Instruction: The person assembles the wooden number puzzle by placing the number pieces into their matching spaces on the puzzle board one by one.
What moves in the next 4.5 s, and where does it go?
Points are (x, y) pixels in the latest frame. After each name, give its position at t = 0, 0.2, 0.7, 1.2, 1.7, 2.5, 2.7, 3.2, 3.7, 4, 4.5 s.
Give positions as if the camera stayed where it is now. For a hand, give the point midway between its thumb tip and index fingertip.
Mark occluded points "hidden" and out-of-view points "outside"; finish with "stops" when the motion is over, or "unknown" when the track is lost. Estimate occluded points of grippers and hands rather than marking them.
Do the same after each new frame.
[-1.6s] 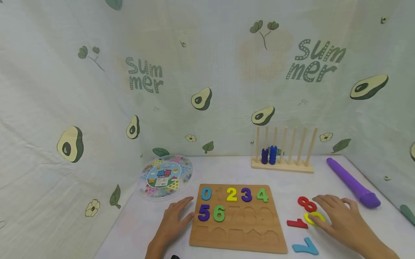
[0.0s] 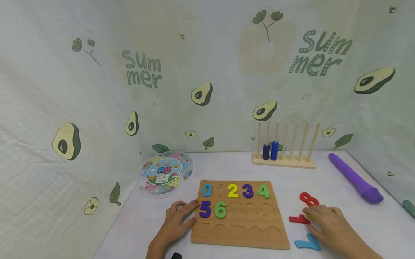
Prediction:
red number 1 piece: (300, 219) (299, 219) (298, 218) (296, 216) (293, 214) (290, 213) stops
right hand: (309, 225) (309, 225) (307, 221) (304, 217) (301, 213) (296, 211) (295, 210) (294, 210) (290, 213) (289, 216) (290, 218)

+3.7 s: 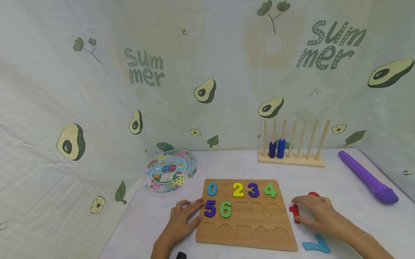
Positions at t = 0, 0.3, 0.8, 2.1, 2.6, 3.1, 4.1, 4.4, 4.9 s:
red number 1 piece: (295, 212) (295, 212) (296, 214) (295, 211) (292, 208) (290, 207) (287, 206) (286, 205) (281, 204)
right hand: (297, 214) (296, 217) (297, 219) (297, 217) (294, 213) (292, 212) (288, 211) (287, 210) (283, 208)

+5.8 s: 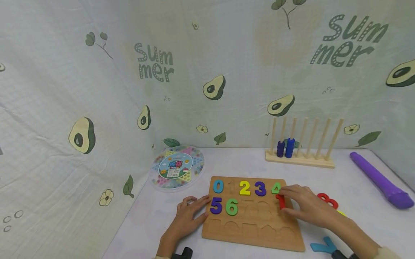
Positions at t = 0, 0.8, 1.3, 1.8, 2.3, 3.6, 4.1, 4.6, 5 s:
red number 1 piece: (281, 201) (274, 200) (268, 199) (264, 198) (260, 198) (248, 195) (243, 193) (237, 192) (235, 190)
right hand: (283, 205) (275, 205) (270, 203) (266, 202) (261, 202) (248, 197) (243, 196) (238, 195) (236, 194)

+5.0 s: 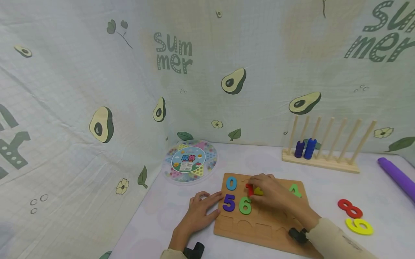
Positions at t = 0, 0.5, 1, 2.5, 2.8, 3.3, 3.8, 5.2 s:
right hand: (251, 194) (247, 191) (246, 191) (255, 193) (264, 200) (280, 209) (295, 219) (326, 239)

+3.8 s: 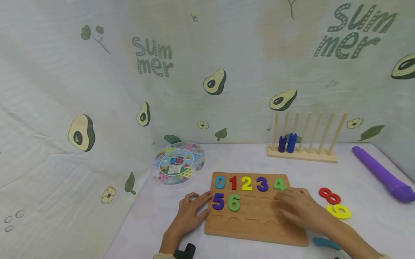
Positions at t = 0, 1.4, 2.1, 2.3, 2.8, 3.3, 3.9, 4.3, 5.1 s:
light blue number 7 piece: (326, 243) (326, 243) (326, 243) (331, 240) (327, 232) (326, 231) (324, 228) (323, 226) (315, 214)
right hand: (279, 210) (308, 225) (326, 244) (332, 244) (326, 235) (323, 238) (325, 236) (324, 234) (316, 221)

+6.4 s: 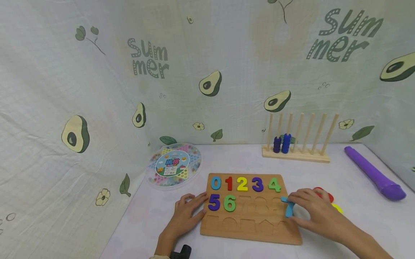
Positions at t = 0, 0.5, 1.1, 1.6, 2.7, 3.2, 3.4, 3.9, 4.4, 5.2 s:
light blue number 7 piece: (289, 206) (280, 205) (272, 205) (267, 205) (256, 203) (252, 204) (251, 204) (248, 204) stops
right hand: (290, 214) (280, 212) (273, 213) (267, 213) (256, 210) (252, 210) (252, 210) (248, 210) (246, 207) (254, 209)

